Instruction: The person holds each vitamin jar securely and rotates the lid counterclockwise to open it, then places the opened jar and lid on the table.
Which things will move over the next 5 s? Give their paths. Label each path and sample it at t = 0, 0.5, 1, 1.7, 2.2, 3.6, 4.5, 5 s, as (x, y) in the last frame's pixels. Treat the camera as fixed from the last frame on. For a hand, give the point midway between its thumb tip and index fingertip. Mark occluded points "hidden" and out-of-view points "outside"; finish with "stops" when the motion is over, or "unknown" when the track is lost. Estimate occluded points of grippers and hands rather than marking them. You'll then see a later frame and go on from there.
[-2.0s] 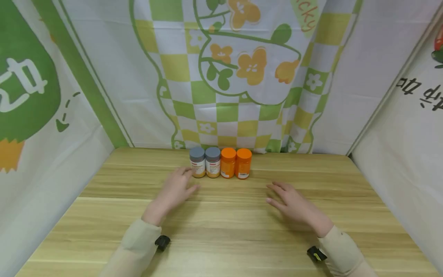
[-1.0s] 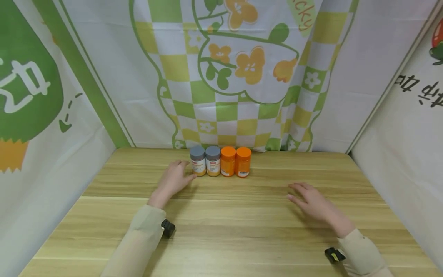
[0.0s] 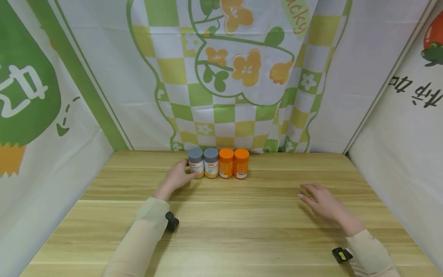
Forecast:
gray vitamin jar with white label: (197, 167) (197, 167) (196, 167) (195, 168) (194, 169) (203, 173) (219, 177) (226, 181)
gray jar lid with orange inside: (195, 153) (195, 153) (195, 154) (195, 154) (194, 155) (210, 162) (228, 169) (236, 173)
left hand: (190, 166) (193, 165) (193, 165) (192, 165) (190, 168) (199, 175) (214, 179) (220, 183)
right hand: (292, 188) (300, 188) (302, 188) (296, 188) (287, 186) (268, 183) (255, 179) (251, 176)

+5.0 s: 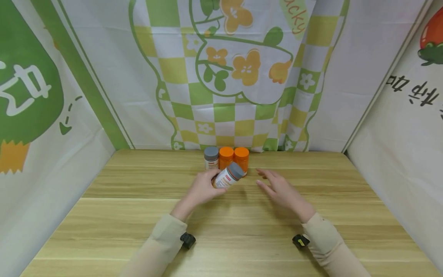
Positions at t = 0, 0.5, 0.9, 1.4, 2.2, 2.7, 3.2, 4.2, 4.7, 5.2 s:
gray vitamin jar with white label: (226, 178) (234, 182) (238, 186) (239, 188) (239, 189) (242, 190) stops
gray jar lid with orange inside: (236, 171) (244, 176) (249, 180) (251, 182) (251, 181) (253, 182) (253, 183) (254, 186) stops
left hand: (220, 181) (227, 185) (231, 188) (233, 190) (233, 192) (234, 193) (234, 195) (235, 196) stops
right hand: (250, 174) (247, 171) (245, 173) (241, 175) (239, 176) (240, 176) (241, 176) (246, 181) stops

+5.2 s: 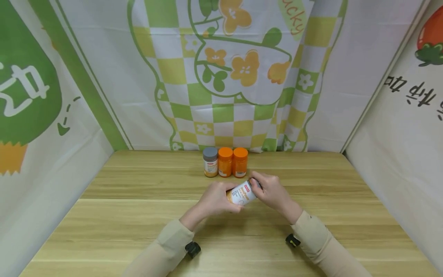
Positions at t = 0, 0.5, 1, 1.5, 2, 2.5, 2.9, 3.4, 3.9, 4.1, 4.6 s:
left hand: (236, 198) (236, 199) (235, 200) (234, 199) (234, 195) (233, 189) stops

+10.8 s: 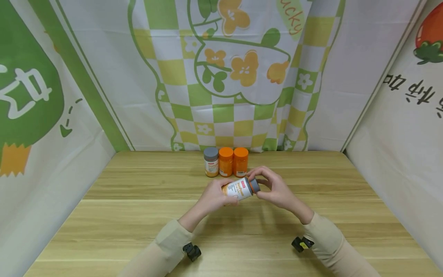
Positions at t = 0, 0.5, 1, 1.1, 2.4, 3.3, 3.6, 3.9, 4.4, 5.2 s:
right hand: (246, 185) (245, 178) (245, 172) (245, 172) (244, 177) (246, 184) (245, 181) (243, 176) stops

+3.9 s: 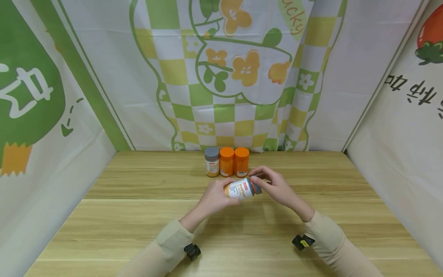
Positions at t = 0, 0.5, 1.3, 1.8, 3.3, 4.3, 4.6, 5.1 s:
gray vitamin jar with white label: (238, 189) (237, 188) (237, 187) (237, 187) (237, 187) (230, 180) (226, 177) (220, 172)
gray jar lid with orange inside: (255, 185) (254, 184) (254, 183) (253, 183) (259, 182) (269, 175) (271, 172) (274, 171)
left hand: (234, 192) (231, 190) (231, 189) (232, 189) (231, 189) (224, 183) (221, 180) (215, 176)
right hand: (244, 176) (243, 175) (243, 176) (243, 179) (250, 181) (261, 173) (264, 171) (267, 171)

